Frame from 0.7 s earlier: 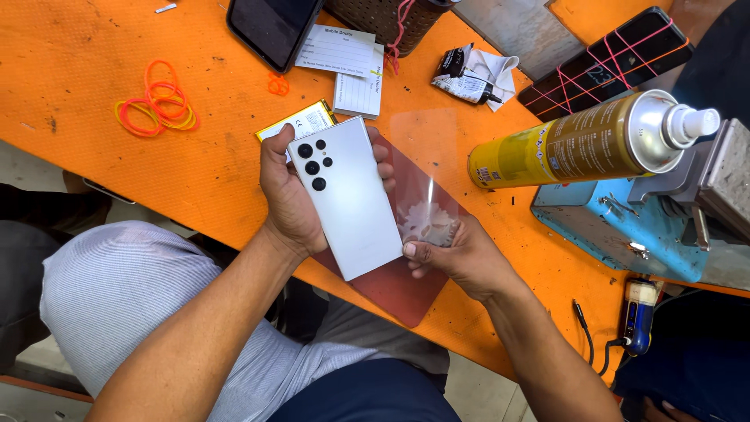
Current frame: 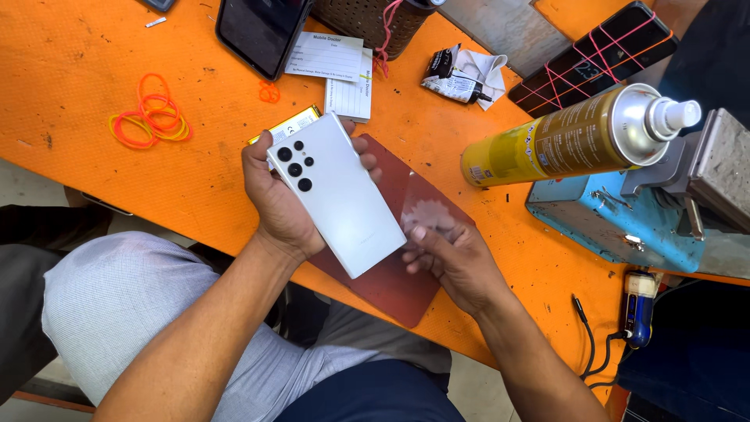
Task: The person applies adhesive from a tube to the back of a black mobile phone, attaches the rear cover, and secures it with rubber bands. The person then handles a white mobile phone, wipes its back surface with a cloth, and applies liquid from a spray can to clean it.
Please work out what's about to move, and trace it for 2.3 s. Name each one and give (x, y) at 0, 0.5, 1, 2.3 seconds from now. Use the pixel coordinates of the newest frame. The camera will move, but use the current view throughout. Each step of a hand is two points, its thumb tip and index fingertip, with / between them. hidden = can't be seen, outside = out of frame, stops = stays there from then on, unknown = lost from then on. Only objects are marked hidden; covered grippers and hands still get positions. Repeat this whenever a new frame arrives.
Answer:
left hand: (260, 133)/(348, 126) (248, 134)/(332, 117) (244, 135)/(326, 116) (229, 136)/(318, 113)
right hand: (419, 231)/(409, 232) (413, 226)/(409, 230) (406, 230)/(403, 236) (397, 227)/(395, 236)

